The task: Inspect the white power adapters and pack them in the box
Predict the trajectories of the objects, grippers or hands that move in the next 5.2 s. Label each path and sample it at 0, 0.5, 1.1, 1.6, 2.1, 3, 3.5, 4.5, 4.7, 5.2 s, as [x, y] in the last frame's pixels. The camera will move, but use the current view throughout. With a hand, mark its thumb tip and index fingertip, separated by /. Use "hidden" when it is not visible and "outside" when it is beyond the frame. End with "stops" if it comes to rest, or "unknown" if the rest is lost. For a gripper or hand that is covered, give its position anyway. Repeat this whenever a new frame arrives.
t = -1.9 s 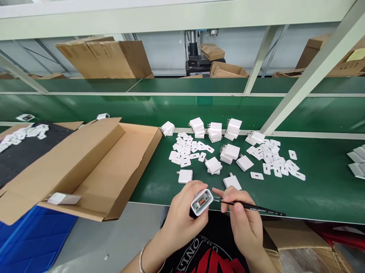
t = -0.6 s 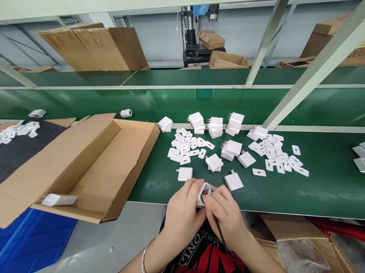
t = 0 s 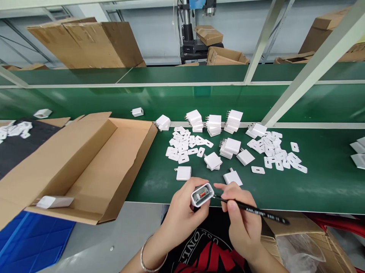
white power adapter: [202, 195] [204, 201] [205, 202] [203, 203] [202, 199] [201, 194] [207, 199] [208, 199] [206, 198] [205, 194]
black tweezers: [251, 209] [245, 198] [244, 197] [244, 199] [247, 198] [264, 177] stops
white slotted cover plate: [258, 170] [258, 170] [258, 170] [258, 170] [258, 170] [258, 170] [255, 167] [212, 204] [209, 204] [206, 201]
left hand: [202, 194]/[207, 185] [204, 202]/[212, 191] [203, 200]/[210, 189] [203, 202]/[211, 190] [206, 200]/[211, 191] [206, 196]/[205, 186] [199, 188]/[210, 193] [203, 197]/[211, 191] [202, 200]/[208, 192] [203, 199]/[214, 190]
right hand: [227, 208]/[218, 206] [231, 194]/[221, 198] [229, 193]/[220, 199] [229, 196]/[221, 202] [237, 197]/[228, 199] [268, 174]/[263, 165] [254, 168]/[252, 165] [215, 194]/[211, 187] [212, 191]/[205, 190] [213, 192]/[207, 184]

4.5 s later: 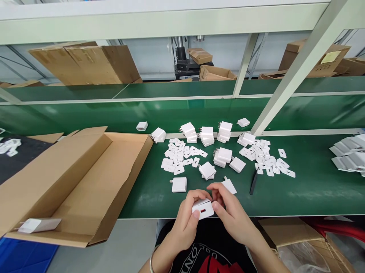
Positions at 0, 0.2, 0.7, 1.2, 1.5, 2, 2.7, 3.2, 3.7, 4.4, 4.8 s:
white power adapter: [202, 208] [200, 208] [199, 203] [202, 204] [201, 205] [200, 202] [196, 203] [197, 202] [195, 203] [197, 206] [191, 209]
white slotted cover plate: [203, 211] [200, 211] [196, 209] [198, 207] [196, 211] [195, 205] [190, 204] [192, 201] [191, 202] hidden hidden
left hand: [197, 206]/[205, 200] [196, 209]/[202, 201] [197, 208]/[208, 199] [196, 203]/[208, 195] [199, 205]/[211, 199] [200, 206]/[206, 195] [192, 202]/[204, 197] [191, 201]/[203, 197] [195, 205]/[201, 196] [200, 211]/[203, 199] [192, 216]/[193, 198]
right hand: [209, 203]/[205, 196] [206, 199]/[199, 199] [207, 201]/[201, 193] [206, 197]/[201, 199] [209, 198]/[200, 198] [202, 200]/[197, 196] [201, 198]/[196, 196] [196, 199]/[195, 196] [201, 198]/[195, 196] [199, 207]/[195, 194] [193, 213]/[191, 196]

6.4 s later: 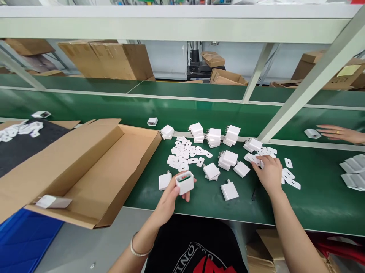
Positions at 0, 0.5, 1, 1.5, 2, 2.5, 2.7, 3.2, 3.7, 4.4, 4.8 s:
white power adapter: [185, 183] [197, 205] [196, 200] [195, 193] [187, 197] [188, 196] [189, 196] [190, 195] [185, 197] [189, 200] [187, 195]
white slotted cover plate: [255, 161] [209, 199] [197, 204] [195, 197] [189, 203] hidden hidden hidden [185, 202] [189, 203] [187, 198]
white power adapter: [152, 121] [152, 121] [152, 121] [152, 121] [152, 121] [205, 121] [204, 109] [230, 150] stops
left hand: [179, 184]/[188, 174] [190, 201]/[208, 198] [194, 205]/[203, 193] [193, 196]/[202, 186] [187, 201]/[193, 190] unknown
right hand: [253, 160]/[255, 158] [214, 201]/[206, 192] [204, 193]/[197, 186] [199, 188]/[197, 184] [189, 172]/[192, 173] [197, 119]/[203, 120] [200, 112]/[208, 114] [229, 160]/[225, 160] [193, 195]/[191, 182] [192, 193]/[189, 190] [196, 189]/[186, 187]

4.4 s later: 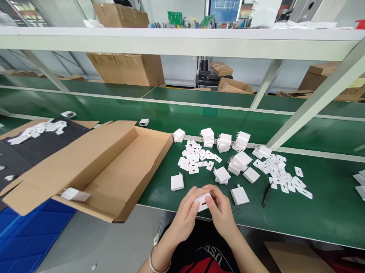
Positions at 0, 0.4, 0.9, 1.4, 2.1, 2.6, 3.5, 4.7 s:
white power adapter: [177, 182] [177, 182] [177, 182] [178, 182] [178, 181] [171, 178] hidden hidden
white power adapter: [202, 201] [200, 196] [193, 191] [174, 179] [179, 176] [175, 173] [116, 168] hidden
left hand: [199, 201]/[209, 192] [196, 198]/[204, 189] [191, 198]/[193, 184] [173, 184]/[174, 173] [179, 184]/[176, 174] [176, 178]/[175, 167] [119, 173]/[120, 161] [105, 173]/[107, 165]
right hand: [206, 194]/[202, 192] [209, 191]/[198, 188] [197, 196]/[192, 178] [178, 184]/[173, 172] [178, 178]/[179, 173] [176, 178]/[176, 165] [180, 189]/[177, 181] [179, 191]/[176, 191]

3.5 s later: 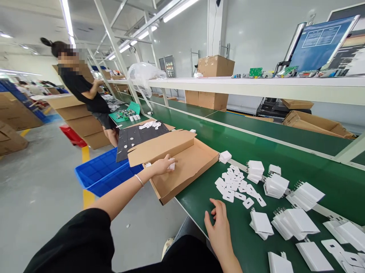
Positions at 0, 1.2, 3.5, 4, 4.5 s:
white power adapter: [172, 165] hidden hidden hidden [157, 169]
white power adapter: [193, 131] [193, 131] [234, 140] [224, 163] [230, 209]
left hand: [172, 170]/[175, 162] [166, 166]/[168, 161] [239, 139]/[238, 133] [229, 164]/[226, 158] [244, 219]/[242, 202]
right hand: [209, 211]/[209, 201] [207, 213]/[204, 210] outside outside outside

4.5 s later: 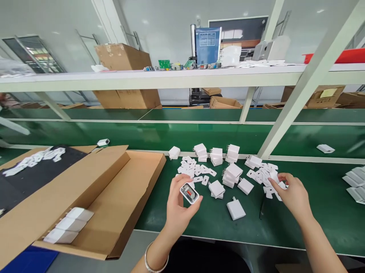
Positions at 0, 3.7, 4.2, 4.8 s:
white power adapter: [189, 193] hidden hidden [194, 207]
white slotted cover plate: [276, 180] hidden hidden [191, 212]

